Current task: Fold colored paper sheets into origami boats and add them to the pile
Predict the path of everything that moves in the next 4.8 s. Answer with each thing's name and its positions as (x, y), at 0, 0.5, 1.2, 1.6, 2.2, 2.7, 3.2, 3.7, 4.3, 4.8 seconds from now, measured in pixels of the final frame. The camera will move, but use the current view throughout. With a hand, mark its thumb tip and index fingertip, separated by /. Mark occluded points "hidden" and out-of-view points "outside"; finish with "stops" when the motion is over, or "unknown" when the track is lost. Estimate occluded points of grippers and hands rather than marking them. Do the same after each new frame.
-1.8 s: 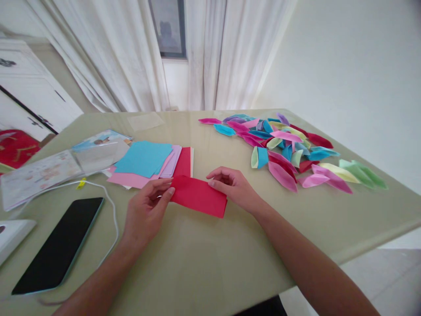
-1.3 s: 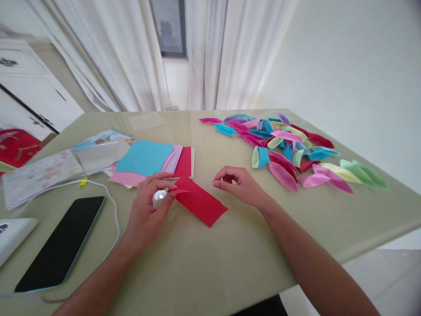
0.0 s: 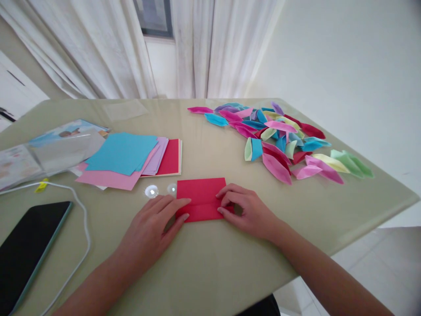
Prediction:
red paper sheet: (202, 200) (202, 199) (201, 199) (202, 199) (202, 197) (198, 197) (209, 225) (210, 219) stops
left hand: (185, 214)/(190, 203) (183, 215)/(189, 213) (172, 246)/(195, 218) (169, 244)/(190, 219) (175, 242)/(197, 219) (178, 236)/(197, 214) (188, 235)/(201, 223) (198, 234)/(200, 232) (186, 235)/(201, 223) (184, 257)/(203, 230)
right hand: (221, 210)/(223, 213) (223, 206)/(223, 207) (223, 204)/(226, 208) (223, 204)/(226, 207) (213, 232)/(201, 212) (228, 236)/(226, 211) (222, 224)/(217, 206) (221, 243)/(217, 228) (225, 217)/(228, 223) (226, 214)/(229, 220)

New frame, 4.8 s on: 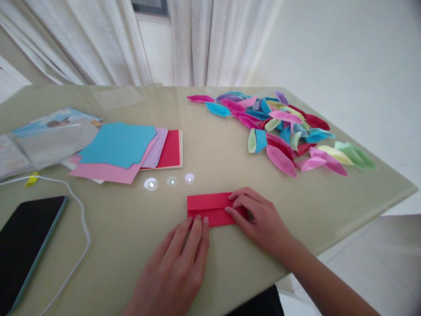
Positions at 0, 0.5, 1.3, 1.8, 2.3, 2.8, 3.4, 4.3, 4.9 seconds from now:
red paper sheet: (215, 210) (215, 210) (215, 210) (215, 210) (217, 208) (216, 210) (203, 198) (192, 197) (195, 217)
left hand: (189, 250)/(207, 224) (198, 250)/(210, 226) (204, 240)/(212, 218) (206, 241)/(212, 218) (209, 248)/(212, 221) (203, 233)/(210, 217) (188, 205)/(193, 197) (182, 209)/(184, 205) (196, 213)/(208, 219)
right hand: (231, 207)/(234, 213) (230, 207)/(233, 214) (238, 206)/(242, 209) (237, 204)/(241, 206) (197, 294)/(203, 222) (241, 247)/(243, 211) (211, 200)/(214, 199) (203, 192)/(211, 188) (194, 207)/(191, 202)

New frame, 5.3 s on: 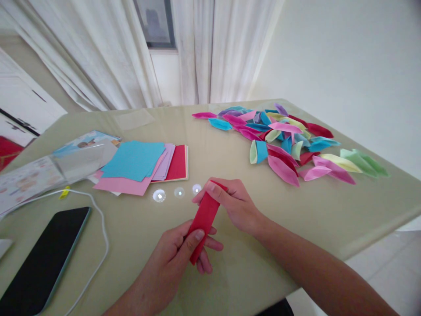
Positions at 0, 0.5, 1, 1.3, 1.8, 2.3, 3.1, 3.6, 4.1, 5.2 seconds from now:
red paper sheet: (205, 219) (195, 237) (204, 183) (196, 189) (191, 191) (192, 192) (184, 194) (184, 194) (190, 194) (189, 201)
left hand: (206, 226)/(216, 235) (204, 226)/(212, 232) (176, 201)/(187, 196) (181, 199)/(182, 191) (174, 195)/(152, 196) (179, 202)/(181, 191) (161, 190)/(163, 182) (160, 191)/(161, 192) (172, 203)/(179, 195) (188, 219)/(192, 209)
right hand: (205, 185)/(195, 204) (194, 199)/(183, 219) (220, 165)/(211, 169) (215, 171)/(204, 175) (210, 181)/(216, 169) (211, 175)/(213, 173) (208, 180)/(205, 183) (213, 187)/(200, 181) (214, 185)/(203, 178) (208, 223)/(205, 227)

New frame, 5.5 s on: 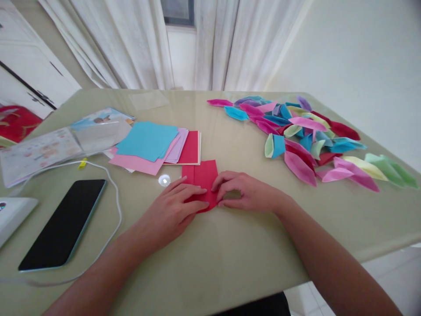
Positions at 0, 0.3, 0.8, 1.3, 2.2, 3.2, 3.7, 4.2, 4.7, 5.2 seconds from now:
red paper sheet: (200, 185) (200, 185) (200, 185) (200, 184) (201, 184) (213, 188) (206, 186) stops
left hand: (195, 206)/(210, 207) (196, 207)/(212, 212) (194, 208)/(211, 213) (194, 206)/(212, 208) (191, 209)/(213, 211) (190, 199)/(202, 197) (200, 208)/(205, 206) (206, 212)/(206, 213) (207, 217)/(215, 213) (210, 219)/(213, 217)
right hand: (220, 205)/(217, 206) (215, 200)/(216, 200) (214, 197)/(218, 198) (214, 197)/(218, 197) (218, 191)/(222, 181) (225, 188)/(220, 188) (214, 203)/(213, 196) (227, 203)/(221, 208) (222, 208)/(223, 211) (222, 209)/(224, 210)

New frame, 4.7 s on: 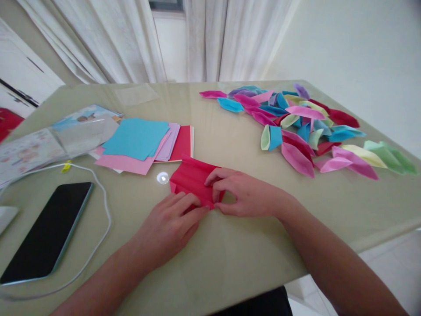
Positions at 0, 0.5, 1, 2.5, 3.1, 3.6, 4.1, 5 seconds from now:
red paper sheet: (198, 183) (198, 184) (198, 186) (189, 189) stops
left hand: (202, 215)/(210, 211) (204, 217)/(208, 215) (205, 222)/(205, 217) (192, 222)/(217, 219) (193, 224)/(216, 219) (192, 222)/(217, 212) stops
right hand: (217, 205)/(218, 208) (217, 206)/(219, 208) (220, 218)/(223, 221) (220, 206)/(218, 208) (211, 202)/(215, 200) (209, 201)/(214, 198) (213, 199)/(217, 197) (218, 191)/(218, 179)

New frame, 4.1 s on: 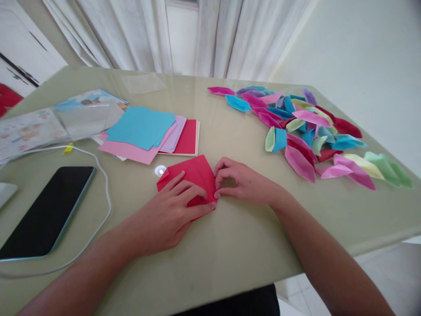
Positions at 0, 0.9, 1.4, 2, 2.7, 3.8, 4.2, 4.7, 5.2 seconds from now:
red paper sheet: (189, 183) (189, 183) (203, 203) (207, 209) (207, 211) (210, 213) stops
left hand: (192, 215)/(218, 209) (190, 216)/(219, 209) (208, 239)/(232, 224) (211, 237)/(223, 206) (211, 236)/(223, 203) (206, 224)/(212, 196) (209, 229)/(212, 196) stops
right hand: (215, 195)/(219, 192) (220, 187)/(221, 175) (212, 174)/(211, 168) (215, 174)/(212, 160) (218, 181)/(210, 180) (217, 182)/(212, 183) (218, 184)/(212, 186) stops

